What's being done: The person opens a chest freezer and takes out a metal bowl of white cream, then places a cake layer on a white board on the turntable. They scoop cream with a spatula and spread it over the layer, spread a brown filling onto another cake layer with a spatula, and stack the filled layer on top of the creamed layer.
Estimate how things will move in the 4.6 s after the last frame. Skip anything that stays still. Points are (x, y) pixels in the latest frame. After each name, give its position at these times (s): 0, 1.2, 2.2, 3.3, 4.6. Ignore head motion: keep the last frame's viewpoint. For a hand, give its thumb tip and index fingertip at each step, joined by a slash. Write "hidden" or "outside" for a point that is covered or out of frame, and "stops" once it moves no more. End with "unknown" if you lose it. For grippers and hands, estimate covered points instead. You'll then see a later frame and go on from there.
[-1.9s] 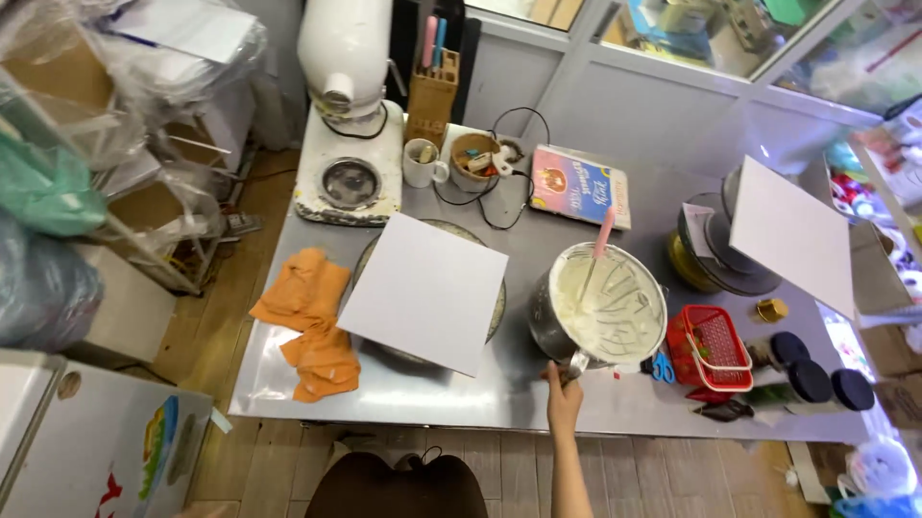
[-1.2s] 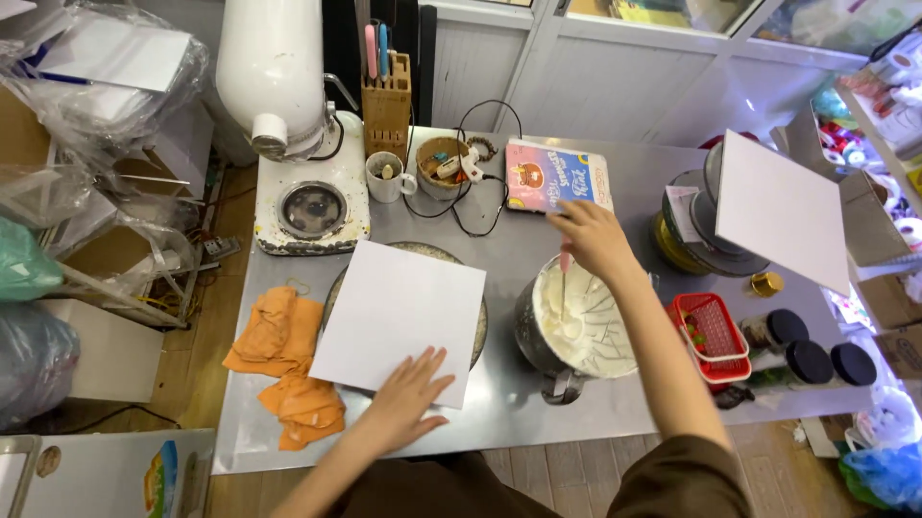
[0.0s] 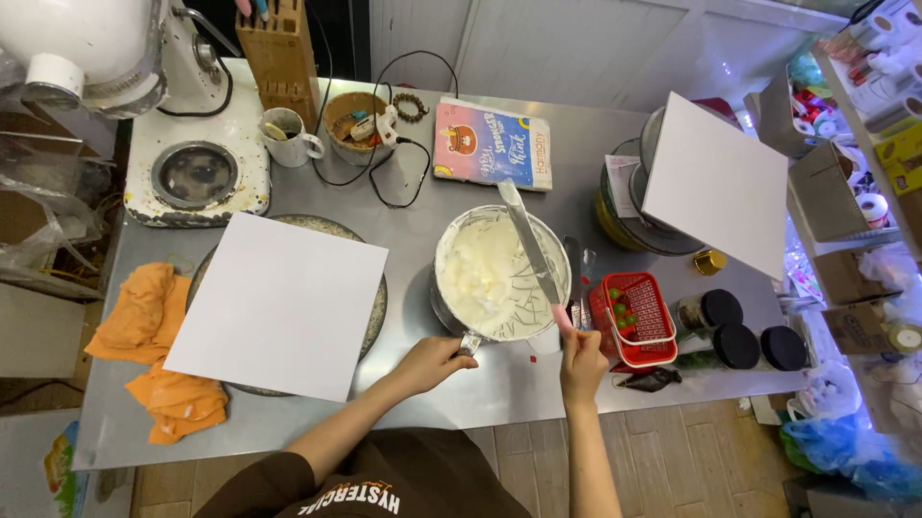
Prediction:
metal bowl of white cream: (498, 276) (508, 264) (501, 286) (490, 304) (500, 297)
pink-handled spatula: (536, 259) (560, 435) (650, 400) (475, 270) (503, 242)
left hand: (475, 365)/(464, 360) (476, 345)/(460, 346) (467, 368)/(456, 360) (394, 309)/(418, 281) (446, 358)/(417, 308)
right hand: (572, 331)/(575, 336) (584, 517)/(591, 501) (663, 477)/(665, 474) (520, 235)/(510, 228) (519, 227)/(514, 226)

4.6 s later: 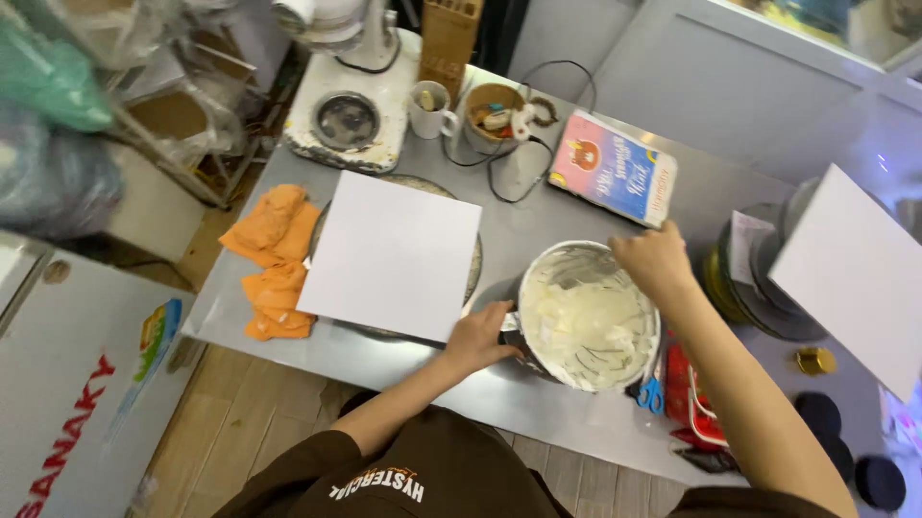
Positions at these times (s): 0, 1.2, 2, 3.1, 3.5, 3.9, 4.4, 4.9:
metal bowl of white cream: (586, 317) (587, 292) stops
pink-handled spatula: (605, 265) hidden (633, 221) stops
white square cake board: (392, 256) (392, 256) (392, 256) (392, 256) (392, 256) (392, 256) (399, 240) (404, 241)
orange cloth: (271, 226) (271, 226) (293, 210) (202, 233) (217, 210) (288, 237) (268, 241) (268, 241)
orange cloth: (277, 302) (291, 316) (314, 321) (184, 266) (213, 235) (275, 253) (251, 262) (251, 262)
left hand: (522, 356)/(509, 301) (173, 406)/(166, 399) (298, 221)/(301, 203) (164, 254)/(201, 238) (185, 213)/(200, 203) (269, 268)/(256, 242) (337, 253)/(300, 225) (410, 288)/(389, 249)
right hand: (631, 254)/(626, 251) (306, 304)/(318, 302) (318, 342)/(331, 336) (141, 317)/(154, 267) (246, 377)/(249, 347) (440, 391)/(450, 366) (601, 372)/(603, 366) (534, 323)/(524, 337)

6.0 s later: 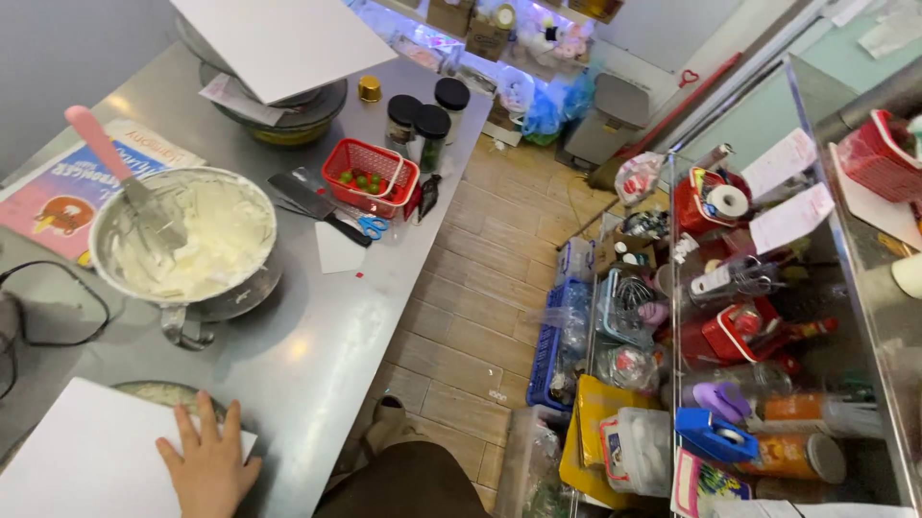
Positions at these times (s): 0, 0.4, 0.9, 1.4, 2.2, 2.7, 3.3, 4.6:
pink-handled spatula: (122, 176) (122, 176) (122, 176) (122, 176) (191, 208) (243, 160) (254, 206) (208, 269)
white square cake board: (101, 463) (134, 507) (166, 475) (179, 505) outside (170, 491) (188, 479) (192, 462)
round metal turntable: (130, 453) (130, 453) (137, 494) (152, 516) (143, 511) stops
left hand: (257, 464)/(234, 400) outside/(209, 459) outside/(203, 486) outside/(218, 509) outside/(200, 492) outside outside outside
right hand: (493, 503)/(494, 506) (466, 429)/(470, 430) (442, 450)/(446, 449) (361, 408)/(365, 423) (235, 196)/(220, 181) (275, 159)/(263, 142) (289, 191)/(280, 184) (304, 259)/(284, 246)

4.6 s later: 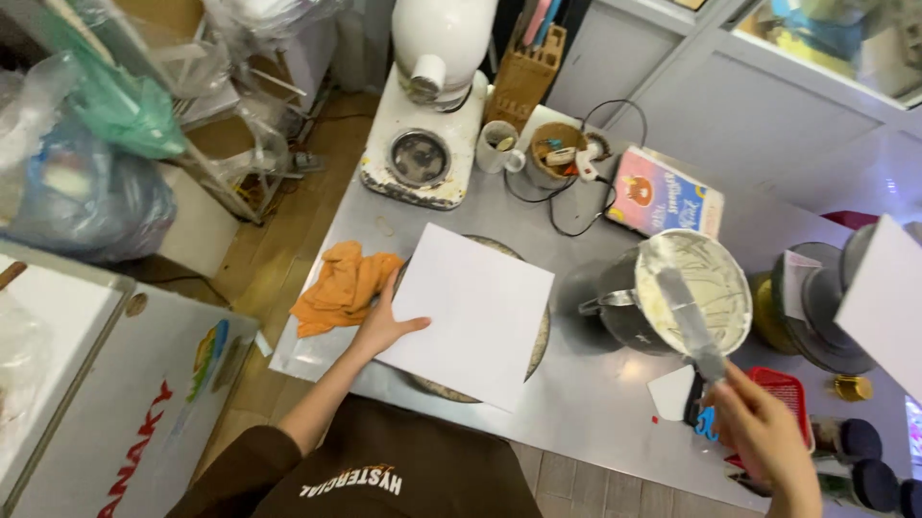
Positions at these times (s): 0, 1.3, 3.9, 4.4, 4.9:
pink-handled spatula: (691, 328) (509, 349) hidden hidden (432, 305)
white square cake board: (467, 314) (461, 320) hidden hidden (429, 324)
green cake layer: hidden outside outside outside (57, 309)
left hand: (428, 323)/(393, 268) (421, 325)/(393, 265) (33, 334)/outside outside (54, 297)/(43, 280)
right hand: (717, 393)/(712, 363) (546, 403)/(542, 380) unknown

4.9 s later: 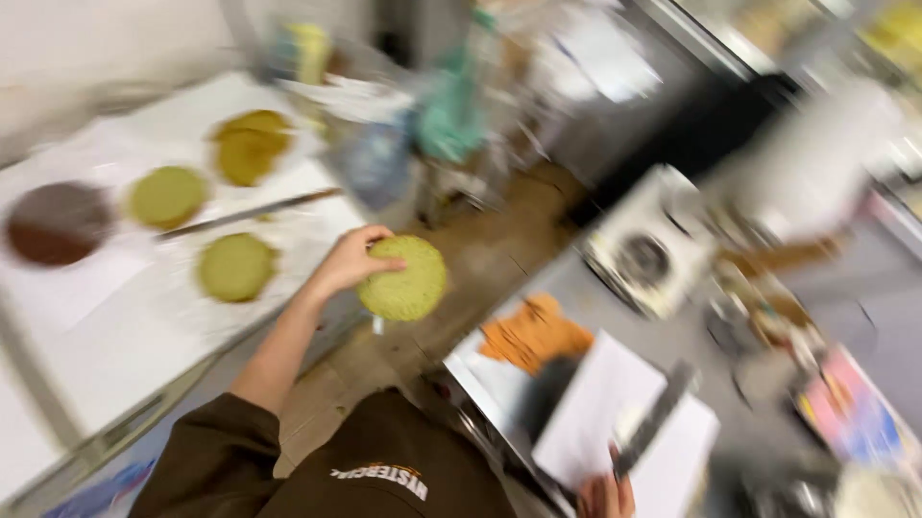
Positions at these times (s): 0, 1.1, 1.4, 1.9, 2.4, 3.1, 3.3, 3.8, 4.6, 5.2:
pink-handled spatula: (648, 427) outside outside outside outside outside outside (701, 489) (707, 511) (701, 511)
white square cake board: (628, 427) (628, 427) (628, 427) (628, 427) (628, 427) (628, 427) (628, 427) (648, 451) (648, 448) (650, 455)
round metal turntable: (605, 424) (605, 424) (605, 424) (605, 424) (605, 424) (605, 424) (605, 424) (636, 458) stops
green cake layer: (402, 278) (667, 450) stops
left hand: (406, 268)/(397, 249) (686, 508)/(706, 467) outside/(881, 517) outside/(853, 502) outside/(838, 511) outside outside (600, 418)/(580, 374) (598, 438)/(579, 403) (599, 438)/(579, 404)
right hand: (597, 496)/(601, 469) outside outside outside outside outside outside outside outside outside

